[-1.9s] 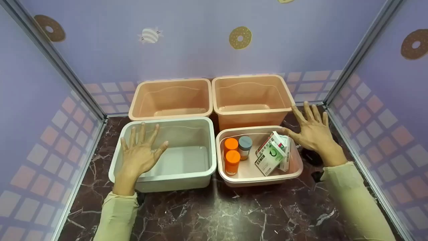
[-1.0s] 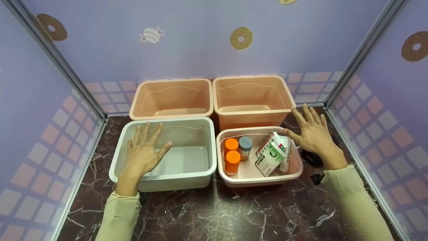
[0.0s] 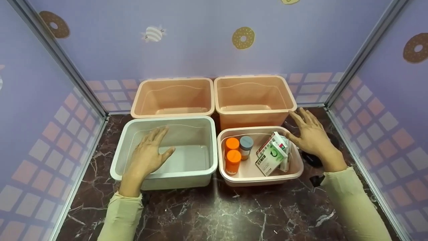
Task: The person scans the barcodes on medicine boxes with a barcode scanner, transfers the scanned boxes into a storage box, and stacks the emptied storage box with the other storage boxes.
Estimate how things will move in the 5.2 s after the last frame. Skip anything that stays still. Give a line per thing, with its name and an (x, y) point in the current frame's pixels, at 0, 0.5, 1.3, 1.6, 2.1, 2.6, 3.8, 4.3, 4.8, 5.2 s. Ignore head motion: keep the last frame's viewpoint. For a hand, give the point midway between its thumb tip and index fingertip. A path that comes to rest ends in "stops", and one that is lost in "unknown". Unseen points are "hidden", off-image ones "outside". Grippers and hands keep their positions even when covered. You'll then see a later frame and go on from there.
left hand: (169, 134) (172, 136) (180, 138) (182, 139) (186, 142) (191, 145) (205, 152) (209, 154) (217, 157) (223, 160)
right hand: (283, 119) (282, 121) (281, 124) (282, 125) (282, 127) (282, 130) (279, 137) (281, 140) (282, 144) (281, 145)

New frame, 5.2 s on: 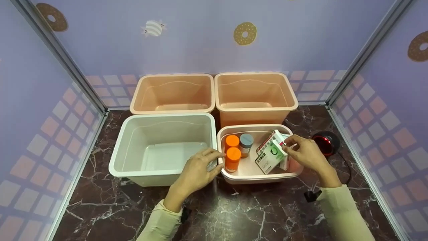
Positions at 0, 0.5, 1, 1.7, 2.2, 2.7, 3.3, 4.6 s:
left hand: (223, 158) (231, 161) (239, 167) (244, 178) (240, 176) stops
right hand: (281, 143) (281, 145) (281, 146) (281, 147) (279, 148) (276, 149) stops

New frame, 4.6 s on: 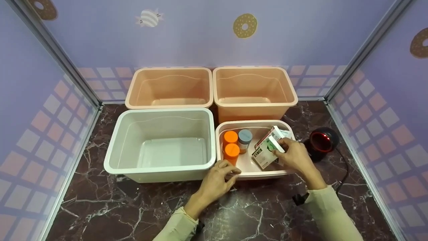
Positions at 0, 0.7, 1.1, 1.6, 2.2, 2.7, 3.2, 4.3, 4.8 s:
white and green medicine box: (267, 153) (270, 146) (273, 143) (277, 142) (282, 142) (287, 141) (293, 140) (306, 135) (314, 134)
right hand: (273, 146) (279, 141) (283, 139) (288, 139) (293, 139) (298, 139) (303, 138) (319, 135) (326, 134)

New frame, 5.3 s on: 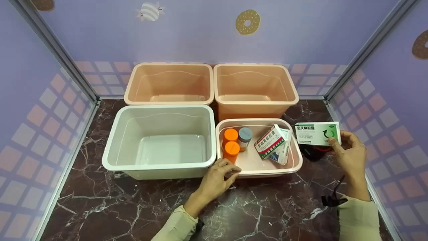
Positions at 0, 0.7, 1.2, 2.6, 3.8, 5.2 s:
white and green medicine box: (318, 134) (315, 136) (314, 137) (310, 135) (309, 131) (314, 137)
right hand: (329, 134) (326, 135) (324, 136) (318, 134) (319, 131) (325, 135)

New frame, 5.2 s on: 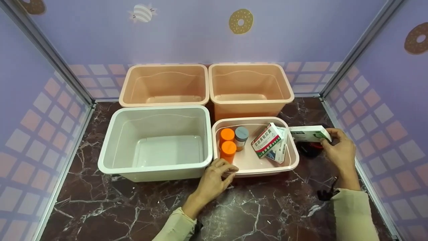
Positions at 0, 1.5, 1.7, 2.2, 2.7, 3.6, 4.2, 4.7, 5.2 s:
white and green medicine box: (310, 134) (315, 128) (314, 125) (310, 120) (305, 113) (298, 102) (293, 93) (288, 89) (282, 89)
right hand: (321, 132) (327, 126) (327, 124) (323, 118) (316, 111) (309, 100) (305, 92) (299, 87) (292, 86)

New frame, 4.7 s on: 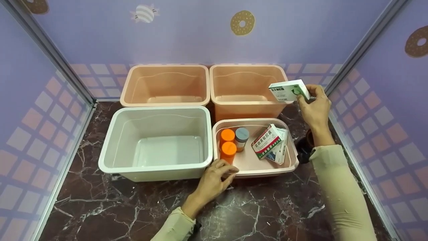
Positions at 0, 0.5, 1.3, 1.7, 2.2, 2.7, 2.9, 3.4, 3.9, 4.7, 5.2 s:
white and green medicine box: (289, 91) (283, 91) (276, 91) (272, 93) (271, 95) (273, 98) stops
right hand: (300, 89) (293, 88) (284, 88) (280, 90) (276, 91) (277, 92) (278, 93) (279, 95) (280, 99) (282, 110) (281, 116)

